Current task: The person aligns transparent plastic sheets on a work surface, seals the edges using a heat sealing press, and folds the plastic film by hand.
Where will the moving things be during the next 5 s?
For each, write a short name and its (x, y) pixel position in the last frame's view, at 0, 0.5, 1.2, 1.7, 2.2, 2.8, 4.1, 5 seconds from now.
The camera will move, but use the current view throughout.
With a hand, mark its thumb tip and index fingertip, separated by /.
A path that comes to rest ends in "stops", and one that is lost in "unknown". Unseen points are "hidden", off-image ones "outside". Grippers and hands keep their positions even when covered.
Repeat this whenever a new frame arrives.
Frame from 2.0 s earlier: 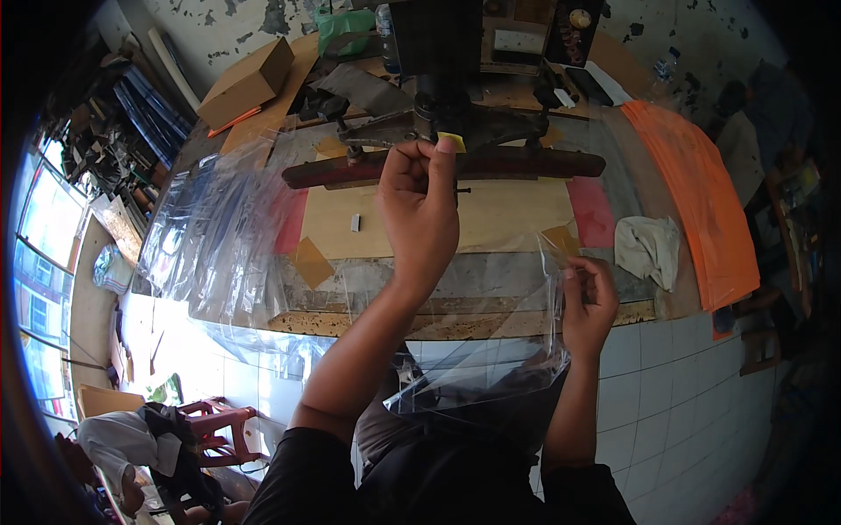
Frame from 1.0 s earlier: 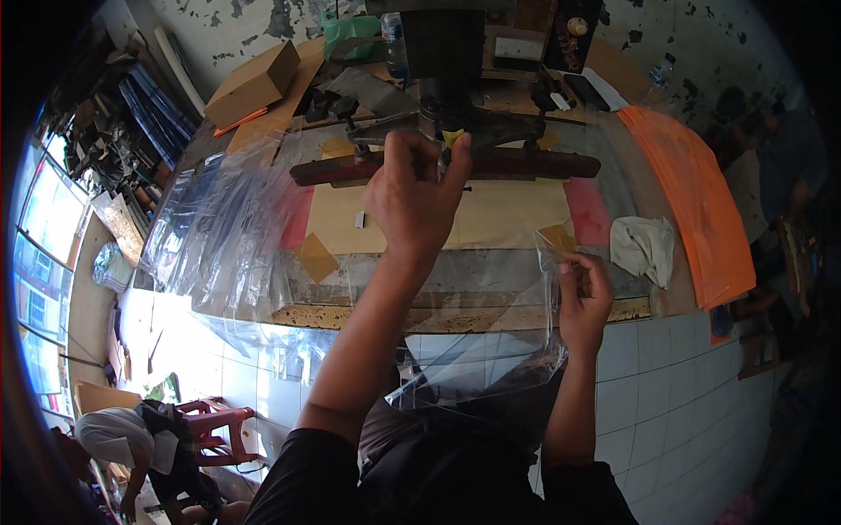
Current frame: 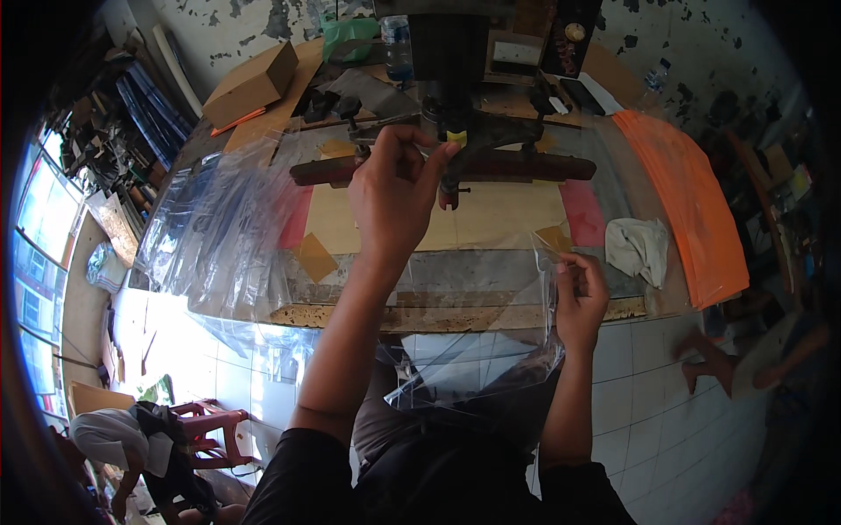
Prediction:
clear plastic pouch: (464, 325) (461, 324) (466, 336) (479, 324) (467, 344) (445, 360) (442, 374) (458, 341)
left hand: (447, 149)/(421, 148) outside/(413, 445) (460, 437)/(418, 419) (505, 365)/(502, 335) (499, 399)/(471, 346) (430, 365)/(435, 356) (451, 386)/(467, 356) (415, 284)/(397, 269)
right hand: (562, 267)/(564, 258) (564, 268)/(565, 260) (566, 264)/(567, 257) (556, 285)/(559, 274) (515, 337)/(524, 323) (486, 374)/(503, 336) (479, 366)/(481, 353) (565, 257)/(555, 254)

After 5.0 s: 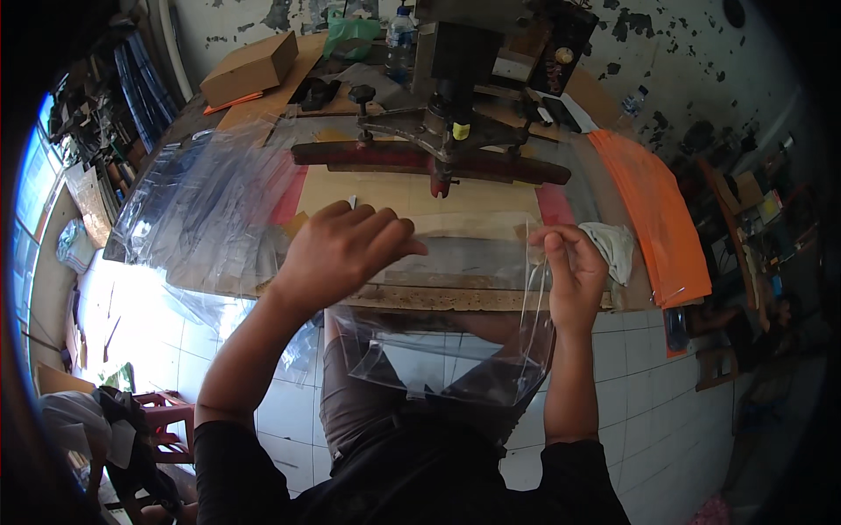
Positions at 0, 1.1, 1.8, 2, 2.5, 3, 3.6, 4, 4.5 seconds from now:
left hand: (413, 254)/(399, 236) (358, 236)/(353, 216) (363, 237)/(360, 238) (361, 236)/(362, 239) (353, 232)/(362, 238) (353, 233)/(364, 236) (353, 233)/(365, 241) (352, 231)/(365, 239) (358, 228)/(367, 234)
right hand: (546, 237)/(536, 236) (533, 234)/(527, 234) (532, 237)/(533, 233) (531, 237)/(534, 233) (528, 239)/(530, 228) (531, 237)/(531, 236) (532, 236)/(532, 233) (535, 237)/(532, 236) (549, 233)/(542, 237)

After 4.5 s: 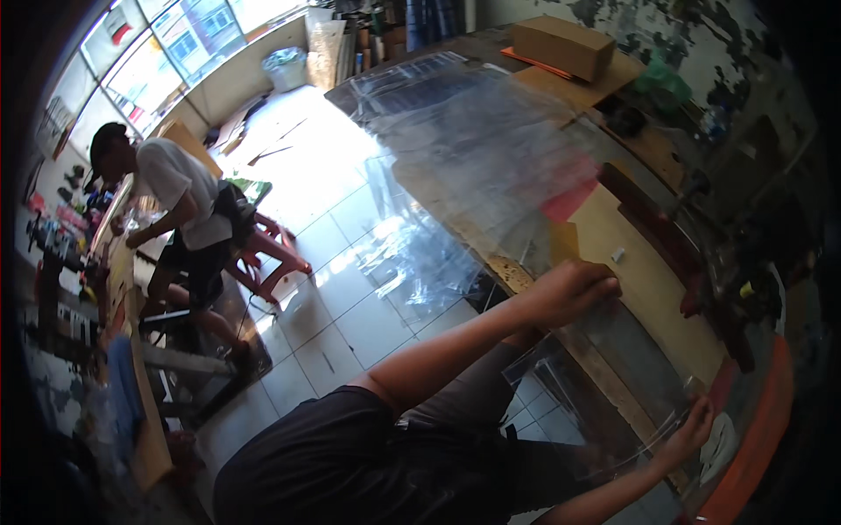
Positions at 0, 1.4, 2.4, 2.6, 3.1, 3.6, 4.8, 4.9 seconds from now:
left hand: (614, 284)/(611, 291) (618, 282)/(614, 290) (619, 278)/(618, 288) (619, 277)/(619, 287) (623, 272)/(622, 279) stops
right hand: (705, 400)/(697, 398) (692, 381)/(694, 376) (694, 373)/(699, 366) (697, 373)/(703, 365) (706, 370)/(715, 360) (708, 370)/(720, 359) (698, 375)/(705, 369) (698, 377)/(706, 369)

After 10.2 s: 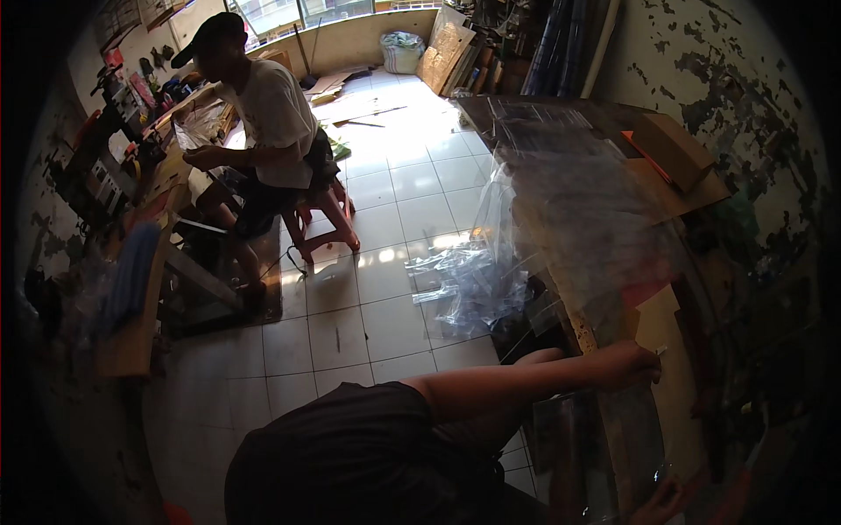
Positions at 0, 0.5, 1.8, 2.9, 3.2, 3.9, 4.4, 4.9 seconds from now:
clear plastic pouch: (601, 449) (599, 451) (604, 446) (613, 453) (610, 454) (613, 453) (612, 450) (621, 451)
left hand: (655, 375)/(652, 377) (655, 374)/(651, 376) (655, 373)/(651, 376) (644, 377)/(640, 379) (646, 379)/(641, 382) (647, 374)/(643, 380) (648, 370)/(645, 378) (645, 359)/(643, 370)
right hand: (670, 477)/(675, 474) (664, 489)/(665, 488) (668, 484)/(667, 482) (665, 487)/(663, 492) (666, 488)/(666, 493) (666, 489)/(666, 494) (661, 488)/(664, 492) (669, 491)/(672, 495)

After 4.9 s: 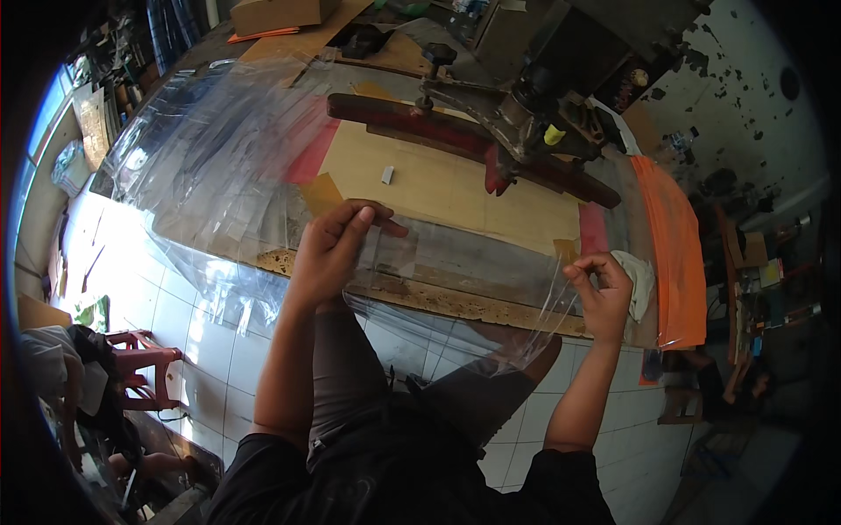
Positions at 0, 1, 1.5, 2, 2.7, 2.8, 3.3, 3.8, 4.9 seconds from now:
clear plastic pouch: (459, 299) (471, 294) (457, 295) (466, 291) (468, 284) (470, 288) (457, 296) (450, 293) (445, 299)
left hand: (370, 210)/(386, 216) (364, 209)/(382, 214) (366, 208)/(382, 211) (392, 205)/(402, 201) (398, 204)/(405, 203) (395, 205)/(403, 203) (394, 208)/(402, 205) (381, 211)/(393, 211) (374, 210)/(384, 209)
right hand: (568, 268)/(577, 266) (587, 259)/(596, 250) (580, 250)/(586, 249) (580, 233)/(582, 231) (576, 226)/(575, 226) (576, 226)/(574, 227) (577, 236)/(573, 238) (566, 251)/(563, 254) (562, 247)/(559, 255)

